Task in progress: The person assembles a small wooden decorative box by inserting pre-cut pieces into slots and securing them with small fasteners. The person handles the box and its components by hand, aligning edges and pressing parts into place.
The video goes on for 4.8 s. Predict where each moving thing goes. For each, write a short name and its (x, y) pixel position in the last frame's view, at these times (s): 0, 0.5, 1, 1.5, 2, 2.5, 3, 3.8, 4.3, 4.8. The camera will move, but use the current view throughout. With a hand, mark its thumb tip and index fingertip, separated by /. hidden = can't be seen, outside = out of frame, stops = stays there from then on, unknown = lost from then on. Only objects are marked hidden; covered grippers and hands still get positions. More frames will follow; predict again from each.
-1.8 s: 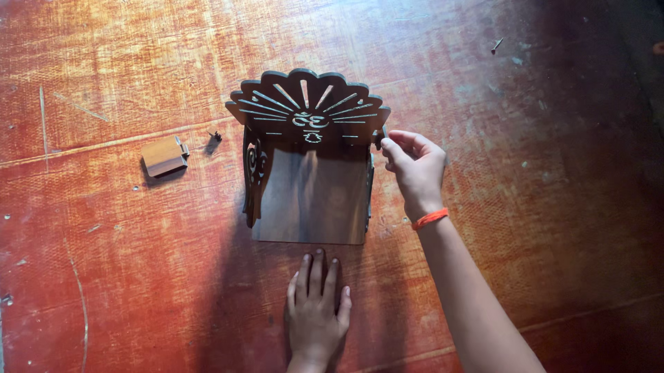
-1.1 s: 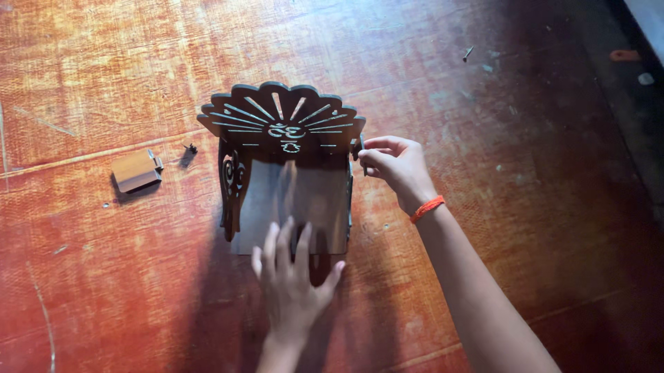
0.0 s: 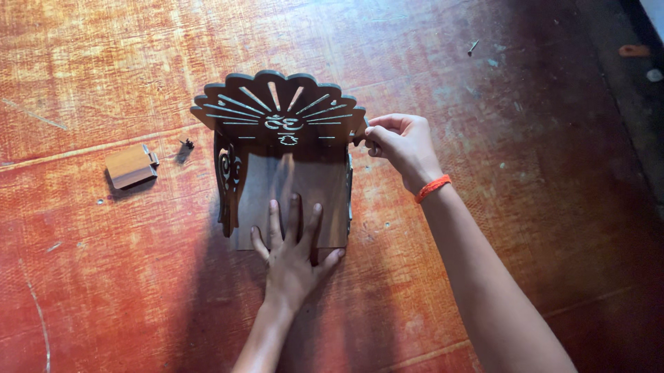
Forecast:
small dark wooden piece: (359, 135) (366, 135) (358, 141) (356, 138) (362, 137) (359, 134) (359, 131) (353, 133) (345, 141) (345, 139)
right hand: (371, 129)/(366, 129) (374, 133)/(379, 132) (365, 132)/(362, 131) (361, 133)/(359, 132) (373, 141)/(372, 138) (367, 138)/(366, 134) (371, 137)/(373, 134) (359, 139)/(362, 134) (345, 148)/(348, 139) (343, 150)/(347, 143)

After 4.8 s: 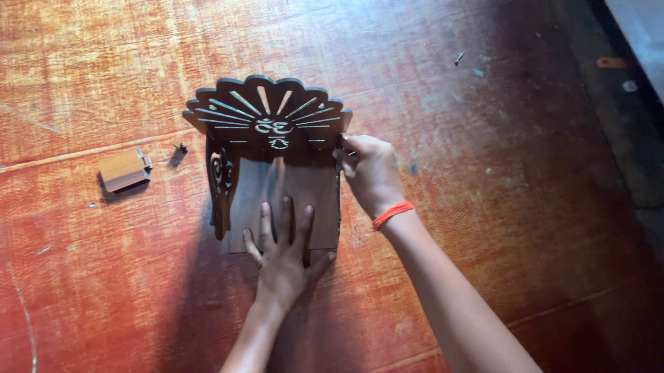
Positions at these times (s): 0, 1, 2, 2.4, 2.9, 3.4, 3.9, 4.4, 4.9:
carved wooden shrine box: (274, 166) (253, 171) (240, 176) (237, 179) (239, 179) (244, 167) (245, 163) (246, 164) (265, 166)
left hand: (333, 257)/(310, 207) (319, 187)/(318, 182) (296, 214)/(297, 199) (299, 222)/(300, 207) (291, 219)/(287, 210) (300, 204)/(294, 202) (298, 206)/(294, 198) (295, 249)/(280, 229) (317, 252)/(312, 226)
right hand: (338, 153)/(342, 146) (339, 190)/(342, 165) (322, 196)/(312, 183) (324, 202)/(313, 191) (322, 201)/(316, 191) (325, 180)/(319, 171) (323, 177)/(317, 171) (324, 191)/(321, 166) (327, 192)/(330, 137)

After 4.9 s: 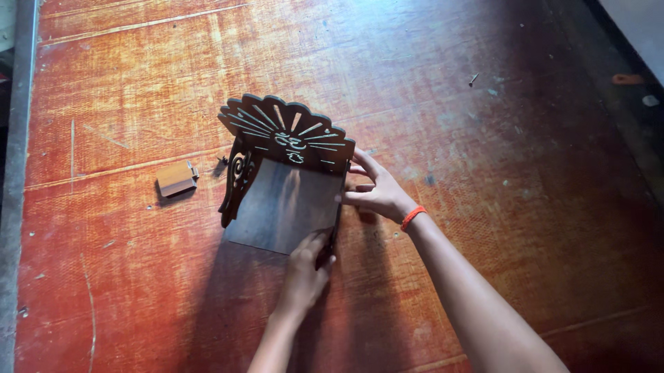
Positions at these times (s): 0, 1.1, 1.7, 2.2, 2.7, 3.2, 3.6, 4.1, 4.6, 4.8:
carved wooden shrine box: (286, 176) (291, 168) (303, 163) (305, 162) (304, 156) stops
square wooden piece with tab: (176, 179) (176, 179) (176, 179) (176, 179) (176, 179) (176, 179) (176, 179) (178, 175) (239, 269) (313, 300)
left hand: (331, 255)/(327, 230) (266, 241)/(225, 227) (280, 245)/(251, 226) (277, 236)/(265, 225) (276, 237)/(256, 220) (188, 214)/(161, 178) (176, 198)/(165, 148) (172, 195)/(185, 158) (250, 284)/(205, 235) (314, 312)/(277, 258)
right hand: (342, 199)/(346, 149) (343, 204)/(353, 180) (364, 190)/(376, 170) (369, 191)/(373, 180) (365, 196)/(380, 180) (411, 276)/(426, 262) (413, 275)/(427, 262) (414, 276)/(427, 262) (416, 276)/(429, 262) (368, 343)/(385, 266)

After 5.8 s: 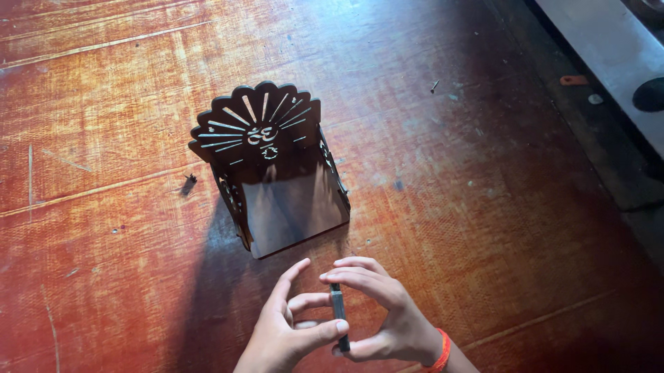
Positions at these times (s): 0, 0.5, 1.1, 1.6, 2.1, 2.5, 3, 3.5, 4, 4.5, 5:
carved wooden shrine box: (274, 171) (274, 171) (274, 171) (274, 171) (280, 171) (288, 173) (310, 165) (310, 160) (306, 160) (300, 157) (302, 155)
square wooden piece with tab: (339, 315) (340, 314) (291, 296) (293, 293) (281, 299) stops
bunch of small dark fasteners: (191, 179) (191, 179) (191, 179) (191, 179) (191, 179) (191, 179) (191, 179) (191, 179) (191, 179) (180, 173) (199, 202)
left hand: (339, 326)/(306, 259) (338, 325)/(302, 255) (298, 321)/(289, 246) (298, 316)/(288, 246) (255, 236)/(237, 229) (268, 245)/(253, 237) (309, 255)/(300, 238) (300, 258)/(294, 233) (189, 183)/(168, 164) (190, 175)/(183, 158) (212, 222)/(220, 220)
right hand: (341, 347)/(328, 279) (343, 346)/(331, 275) (356, 298)/(372, 257) (358, 295)/(374, 256) (341, 213)/(358, 198) (353, 201)/(363, 199) (351, 221)/(378, 200) (345, 239)/(343, 215) (340, 240)/(341, 214) stops

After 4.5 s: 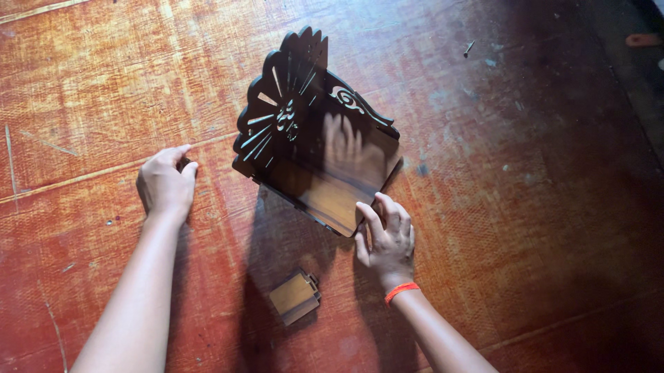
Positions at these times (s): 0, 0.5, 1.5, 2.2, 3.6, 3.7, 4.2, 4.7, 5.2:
carved wooden shrine box: (316, 140) (320, 139) (321, 150) (319, 149) (326, 156) stops
bunch of small dark fasteners: (184, 163) (206, 197) (257, 275) (267, 260) hidden hidden (296, 223) stops
left hand: (196, 163)/(186, 144) (223, 214)/(231, 212) (262, 272)/(262, 258) (280, 258)/(271, 240) (296, 233)/(291, 218) (294, 232)/(291, 218) (294, 222)/(294, 211) stops
right hand: (361, 231)/(362, 203) (361, 232)/(364, 202) (361, 233)/(363, 206) (356, 237)/(361, 208) (346, 259)/(348, 233) stops

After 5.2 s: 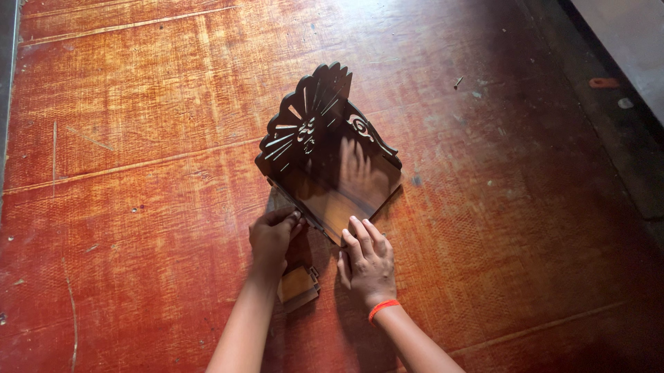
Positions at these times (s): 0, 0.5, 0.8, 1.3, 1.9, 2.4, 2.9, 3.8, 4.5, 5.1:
carved wooden shrine box: (328, 158) (328, 159) (328, 160) (328, 159) (326, 158) (327, 155) (328, 159) (327, 158) (311, 156) (355, 149)
bunch of small dark fasteners: (297, 216) (297, 215) (294, 215) (293, 214) (290, 215) (292, 213) (283, 223) (266, 243) stops
left hand: (294, 216)/(296, 209) (295, 216)/(295, 210) (292, 216)/(295, 211) (291, 215)/(295, 211) (291, 216)/(291, 213) (296, 213)/(291, 212) (249, 224)/(245, 216) (244, 266)/(239, 264) (263, 279)/(260, 269) (275, 270)/(270, 261)

